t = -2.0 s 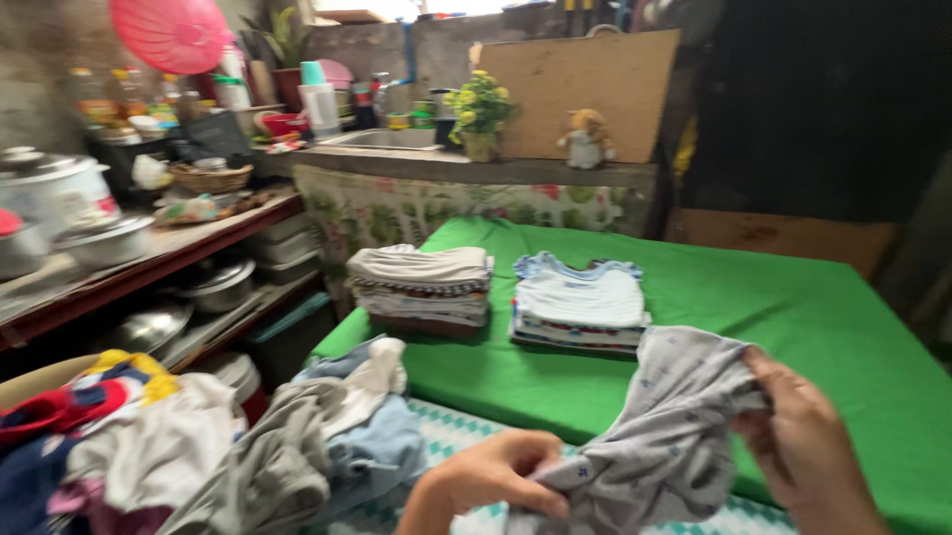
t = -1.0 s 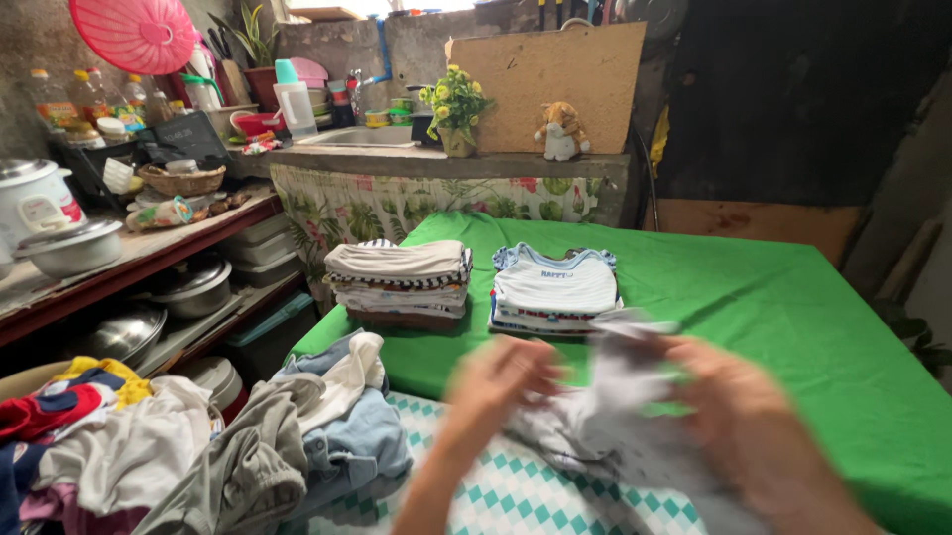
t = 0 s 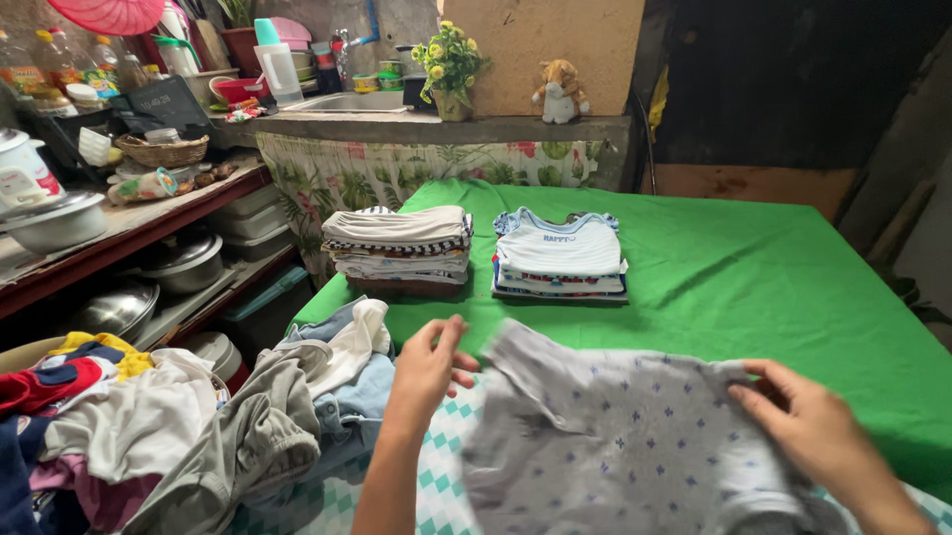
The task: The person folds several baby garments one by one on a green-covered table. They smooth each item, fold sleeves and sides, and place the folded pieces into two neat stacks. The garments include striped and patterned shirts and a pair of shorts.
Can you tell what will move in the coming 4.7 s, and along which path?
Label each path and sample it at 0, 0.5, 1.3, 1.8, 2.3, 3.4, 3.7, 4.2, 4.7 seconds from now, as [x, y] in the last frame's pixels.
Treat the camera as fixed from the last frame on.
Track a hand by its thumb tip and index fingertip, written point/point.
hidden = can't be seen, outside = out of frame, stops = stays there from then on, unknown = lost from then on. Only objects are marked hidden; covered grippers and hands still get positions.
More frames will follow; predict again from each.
light gray onesie with blue print: [625, 443] [623, 455] [625, 487] [596, 457] [604, 467] [616, 497] [570, 486] [634, 434] [589, 326]
left hand: [460, 328]/[465, 345] [515, 461]/[488, 451] [526, 380]/[515, 377] [603, 467]/[574, 408] [517, 491]/[472, 434] outside/[478, 507] [466, 442]/[498, 435] [520, 392]/[526, 387] [500, 298]/[489, 291]
right hand: [738, 407]/[739, 387] outside/[734, 501] [699, 448]/[711, 439] [600, 467]/[597, 414] [639, 520]/[641, 475] [718, 470]/[709, 450] [616, 442]/[624, 427] [725, 372]/[715, 379] [703, 358]/[704, 310]

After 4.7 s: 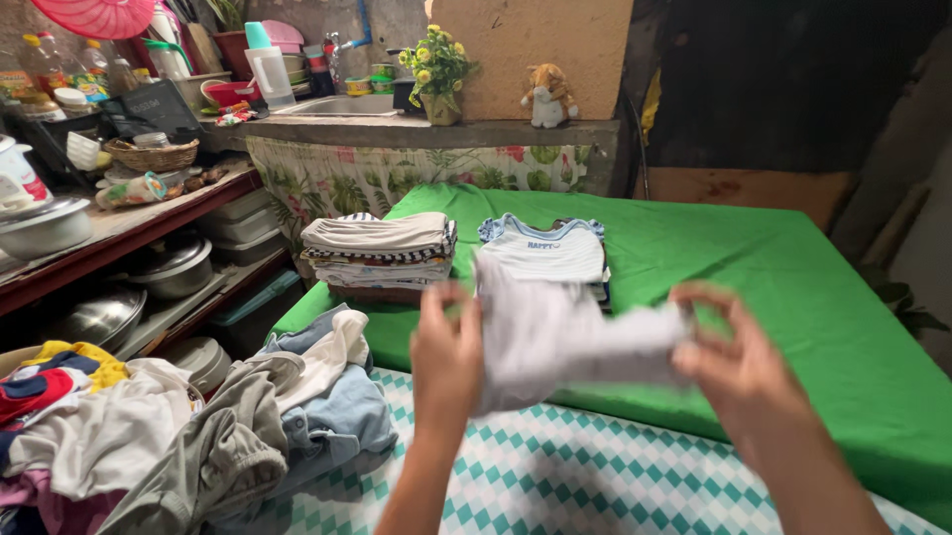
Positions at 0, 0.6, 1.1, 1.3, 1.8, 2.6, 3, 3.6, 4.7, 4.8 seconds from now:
light gray onesie with blue print: [565, 342] [560, 493] [564, 504] [562, 495] [548, 479] [556, 298] [561, 453] [557, 458] [556, 438] [558, 441]
left hand: [472, 313]/[461, 306] [456, 508]/[444, 491] [493, 432]/[475, 417] [479, 419]/[465, 412] outside [446, 289]/[460, 299] [476, 499]/[453, 508] [469, 487]/[441, 478] [478, 491]/[477, 480] [478, 467]/[477, 460]
right hand: [683, 375]/[685, 324] outside/[631, 511] [644, 459]/[646, 442] [638, 436]/[648, 431] [637, 514]/[671, 525] [670, 279]/[670, 277] [659, 514]/[663, 487] [646, 493]/[656, 470] [635, 490]/[651, 486] [649, 479]/[664, 480]

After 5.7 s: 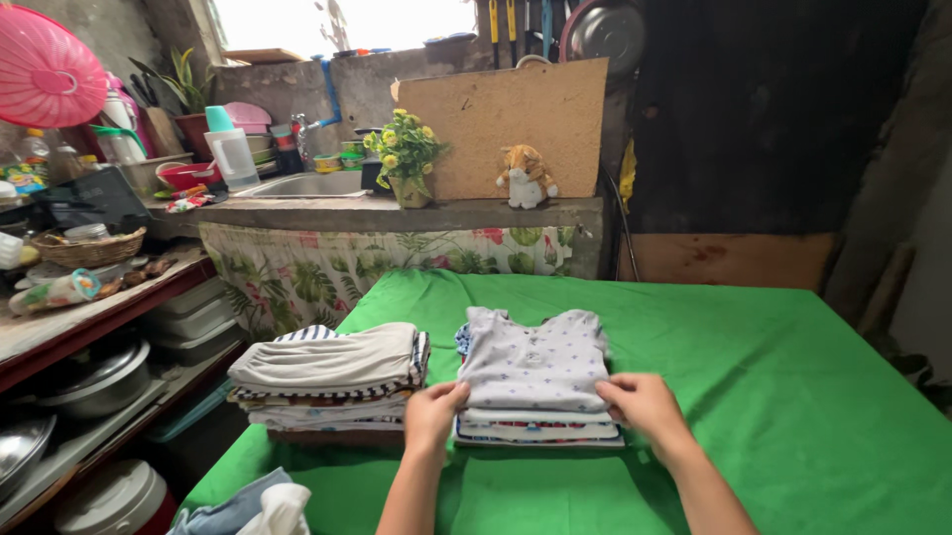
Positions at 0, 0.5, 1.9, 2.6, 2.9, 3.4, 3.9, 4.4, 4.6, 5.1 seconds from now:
left hand: [467, 384]/[464, 383] [464, 400]/[457, 398] [482, 417]/[480, 406] [529, 333]/[516, 310] [505, 359]/[476, 333] [489, 344]/[457, 329] [473, 308]/[466, 307] [457, 320]/[445, 310] [471, 340]/[467, 322] [494, 368]/[474, 336]
right hand: [598, 379]/[599, 393] [599, 395]/[597, 400] [598, 415]/[594, 407] [539, 336]/[541, 329] [528, 372]/[535, 336] [550, 344]/[550, 330] [587, 312]/[596, 312] [580, 314]/[582, 294] [581, 313]/[573, 298] [561, 363]/[559, 342]

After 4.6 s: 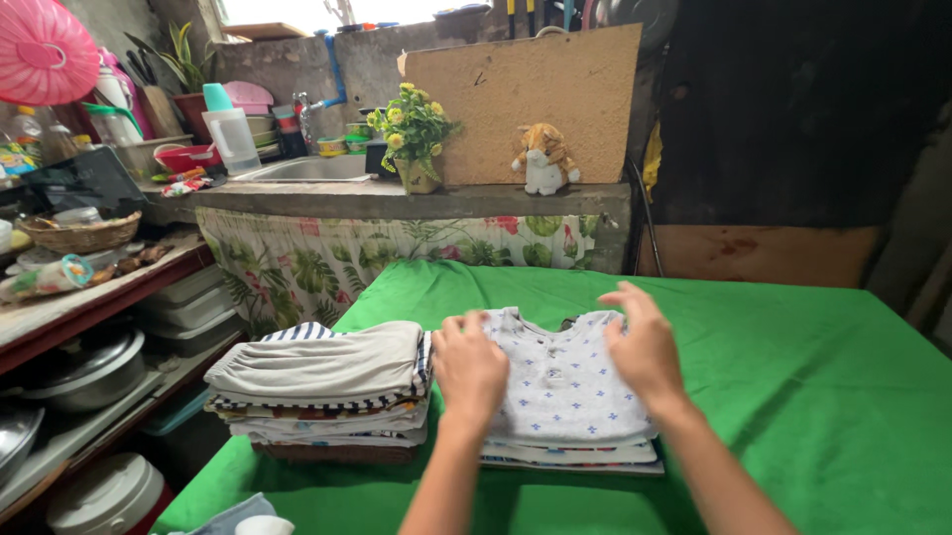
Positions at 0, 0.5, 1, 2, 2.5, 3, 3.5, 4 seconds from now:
left hand: [484, 349]/[479, 327] [512, 385]/[489, 344] [532, 342]/[515, 310] [503, 516]/[473, 463] outside outside outside outside
right hand: [616, 321]/[607, 302] [591, 379]/[588, 353] [574, 349]/[581, 322] [644, 510]/[628, 483] outside outside outside outside

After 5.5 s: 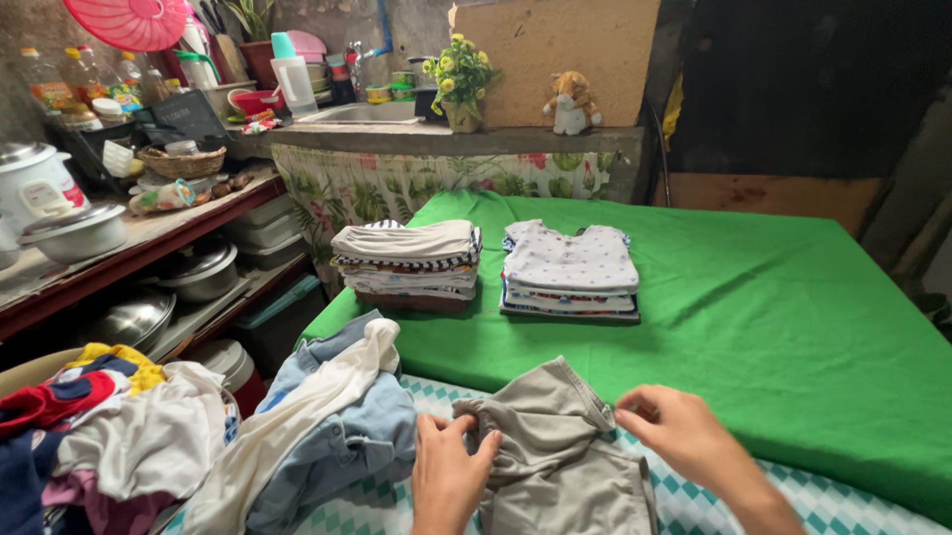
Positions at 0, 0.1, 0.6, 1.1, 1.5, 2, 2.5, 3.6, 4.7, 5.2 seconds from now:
gray-green baby shorts: [558, 453] [555, 453] [571, 480] [579, 493] [589, 508] [577, 507] [579, 475] [585, 484] [593, 485] [586, 480]
left hand: [494, 440]/[467, 422] [499, 430]/[479, 431] [487, 466]/[479, 461] [518, 470]/[504, 480] [512, 522]/[476, 530] [530, 438]/[513, 450] [476, 487]/[497, 472] [502, 484]/[473, 479] [518, 429]/[512, 431] [514, 409]/[484, 409]
right hand: [615, 418]/[622, 414] [595, 409]/[610, 404] [665, 498]/[670, 486] [657, 519]/[675, 510] outside [635, 489]/[644, 451] outside/[662, 525] outside/[677, 533] [689, 494]/[686, 470] [663, 489]/[679, 488]

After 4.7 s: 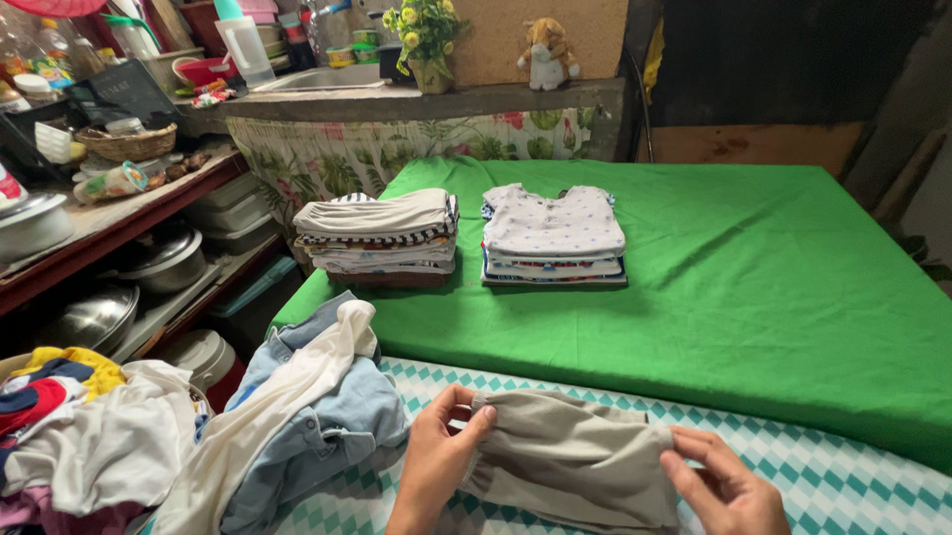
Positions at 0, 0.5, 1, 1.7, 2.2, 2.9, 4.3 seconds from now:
gray-green baby shorts: [573, 458] [566, 453] [571, 453] [568, 453] [562, 452] [572, 451] [556, 426]
left hand: [491, 409]/[486, 411] [487, 388]/[456, 390] [467, 425]/[465, 429] [479, 441]/[471, 446] [455, 429]/[446, 409] [496, 392]/[496, 376] [484, 379]/[465, 375]
right hand: [669, 458]/[666, 434] [643, 454]/[660, 451] [656, 473]/[667, 474] [641, 519]/[666, 496] [628, 464]/[649, 437] [638, 436]/[637, 398] [616, 407]/[627, 402]

